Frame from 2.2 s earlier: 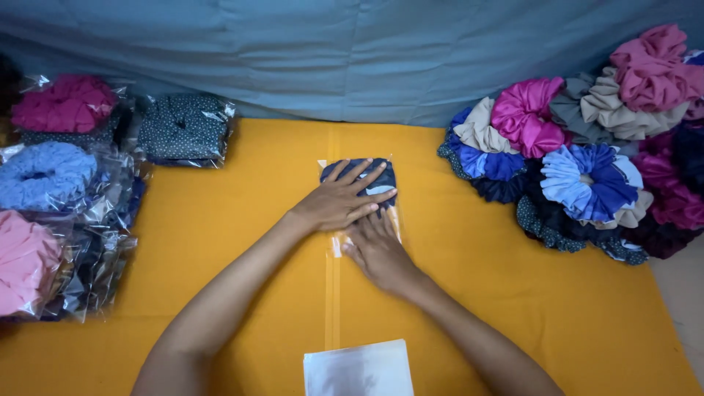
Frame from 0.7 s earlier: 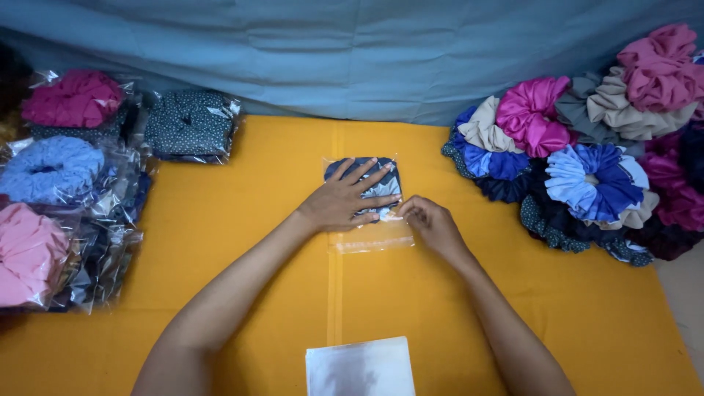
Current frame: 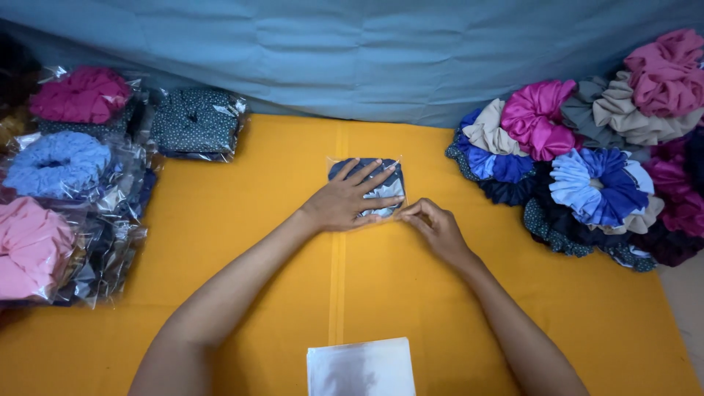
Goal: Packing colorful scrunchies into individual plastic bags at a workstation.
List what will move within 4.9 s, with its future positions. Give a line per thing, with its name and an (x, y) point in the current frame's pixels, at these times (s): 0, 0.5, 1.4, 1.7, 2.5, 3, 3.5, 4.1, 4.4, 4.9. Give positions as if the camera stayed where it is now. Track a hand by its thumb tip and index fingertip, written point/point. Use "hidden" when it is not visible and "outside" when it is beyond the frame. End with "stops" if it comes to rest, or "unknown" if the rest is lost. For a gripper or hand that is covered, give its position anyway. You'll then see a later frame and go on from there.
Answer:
dark navy scrunchie in clear plastic bag: (367, 190) (367, 189) (369, 190) (370, 189) (365, 183) (371, 200) (371, 206) stops
left hand: (382, 220)/(399, 203) (366, 228)/(366, 225) (338, 214)/(330, 203) (339, 214)/(346, 205) (340, 202)/(341, 192) (347, 181)/(329, 154) (348, 191)/(335, 173) (366, 204)/(360, 173) unknown
right hand: (402, 219)/(402, 215) (402, 214)/(403, 209) (407, 211)/(415, 200) (405, 210)/(396, 200) (398, 208)/(396, 194) (406, 176)/(403, 171) (397, 190)/(405, 169) (395, 189)/(400, 170) stops

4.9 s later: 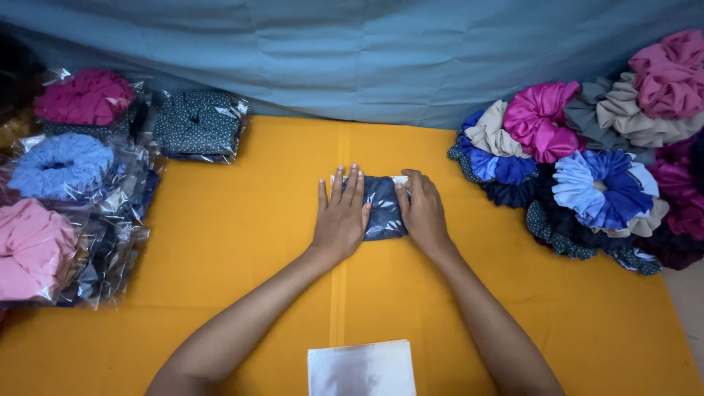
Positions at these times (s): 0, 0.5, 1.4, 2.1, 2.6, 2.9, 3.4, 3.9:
left hand: (370, 203)/(362, 174) (370, 204)/(362, 176) (369, 204)/(360, 174) (366, 210)/(362, 191) (366, 214)/(365, 187) (367, 213)/(360, 185) (363, 213)/(357, 188) (366, 223)/(355, 187)
right hand: (396, 185)/(401, 172) (378, 210)/(383, 179) (375, 211)/(381, 181) (375, 211)/(380, 180) (374, 211)/(380, 179) (373, 208)/(378, 178) (389, 203)/(381, 178) (387, 214)/(398, 181)

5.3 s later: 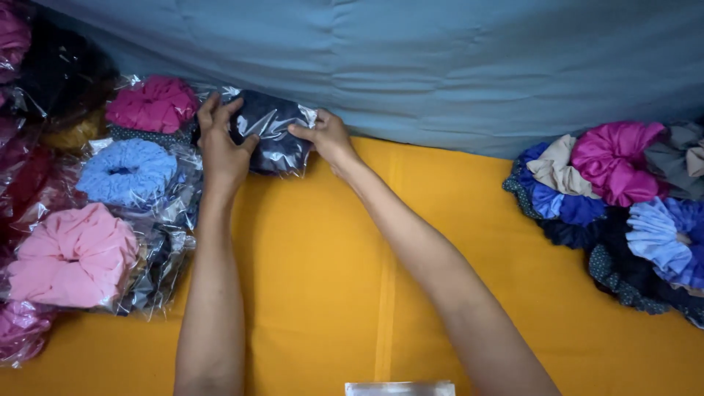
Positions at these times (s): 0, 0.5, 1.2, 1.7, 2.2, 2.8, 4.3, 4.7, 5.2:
navy blue satin scrunchie: outside outside outside outside outside outside outside outside (496, 209)
left hand: (257, 138)/(241, 102) (253, 127)/(251, 100) (280, 132)/(269, 110) (285, 124)/(274, 103) (402, 164)/(409, 141) (680, 248)/(693, 235) outside (692, 179)/(670, 169) (475, 203)/(462, 199)
right hand: (285, 126)/(297, 116) (277, 120)/(296, 106) (285, 121)/(293, 106) (314, 134)/(318, 110) (517, 149)/(532, 122) outside outside outside (526, 228)/(545, 203)

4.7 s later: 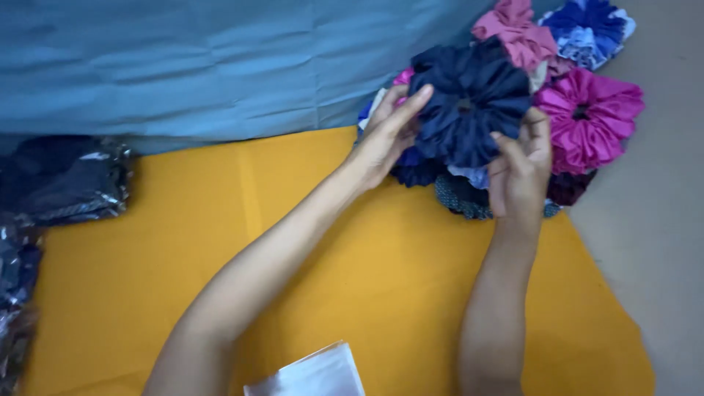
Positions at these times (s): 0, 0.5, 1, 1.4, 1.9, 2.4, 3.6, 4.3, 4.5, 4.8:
navy blue satin scrunchie: (468, 103) (312, 170) (272, 220) (271, 225) (276, 222) (281, 216) (278, 214) (277, 212) (280, 208) (274, 210)
left hand: (427, 94)/(426, 89) (284, 172)/(282, 171) (255, 236)/(226, 212) (250, 233)/(244, 227) (246, 256)/(264, 239) (258, 251)/(259, 250) (264, 261)/(263, 247) (266, 261)/(263, 243) (262, 248)/(258, 249) (269, 250)/(265, 251)
right hand: (503, 134)/(525, 114) (351, 179)/(358, 150) (308, 217)/(302, 190) (304, 208)/(290, 190) (284, 254)/(271, 251) (301, 249)/(299, 236) (282, 249)/(282, 247) (286, 248)/(281, 244) (308, 234)/(307, 233) (276, 263)/(278, 236)

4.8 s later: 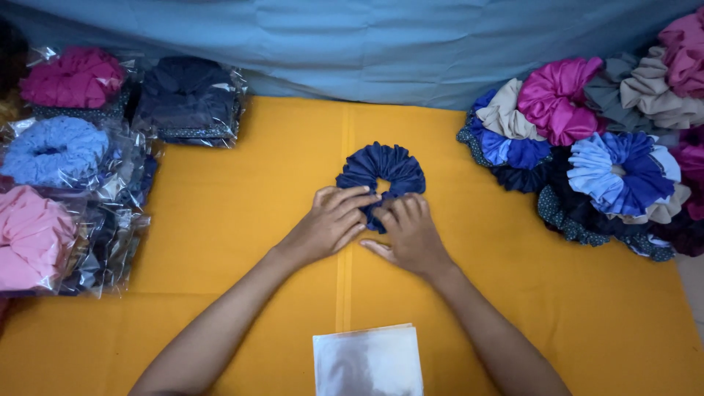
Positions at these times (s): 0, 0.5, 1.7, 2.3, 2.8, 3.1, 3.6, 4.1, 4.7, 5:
left hand: (367, 225)/(361, 225) (353, 219)/(357, 219) (368, 225)/(358, 223) (359, 224)/(356, 218) (354, 226)/(361, 209) (352, 219)/(352, 213) (358, 228)/(359, 215) (354, 220)/(353, 219) (348, 212)/(349, 211) (350, 211)/(347, 215)
right hand: (366, 238)/(374, 212) (396, 224)/(391, 218) (370, 235)/(384, 216) (406, 216)/(407, 217) (375, 224)/(374, 219) (399, 215)/(400, 210) (373, 223)/(369, 213) (382, 227)/(393, 215) (391, 217)/(387, 220) (409, 210)/(403, 208)

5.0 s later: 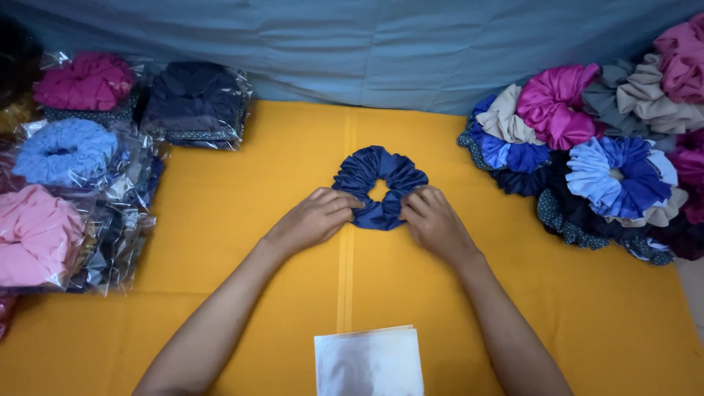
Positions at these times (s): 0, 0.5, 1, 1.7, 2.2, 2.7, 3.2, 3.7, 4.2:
left hand: (352, 216)/(349, 220) (361, 226)/(362, 214) (359, 216)/(353, 217) (360, 232)/(358, 213) (357, 225)/(360, 222) (356, 224)/(353, 217) (372, 237)/(365, 231) (357, 222)/(357, 220) (363, 233)/(362, 219)
right hand: (410, 216)/(404, 214) (376, 227)/(372, 219) (400, 221)/(400, 215) (397, 222)/(393, 220) (373, 234)/(393, 220) (392, 224)/(394, 217) (372, 236)/(377, 212) (409, 215)/(410, 213) (384, 225)/(373, 216)

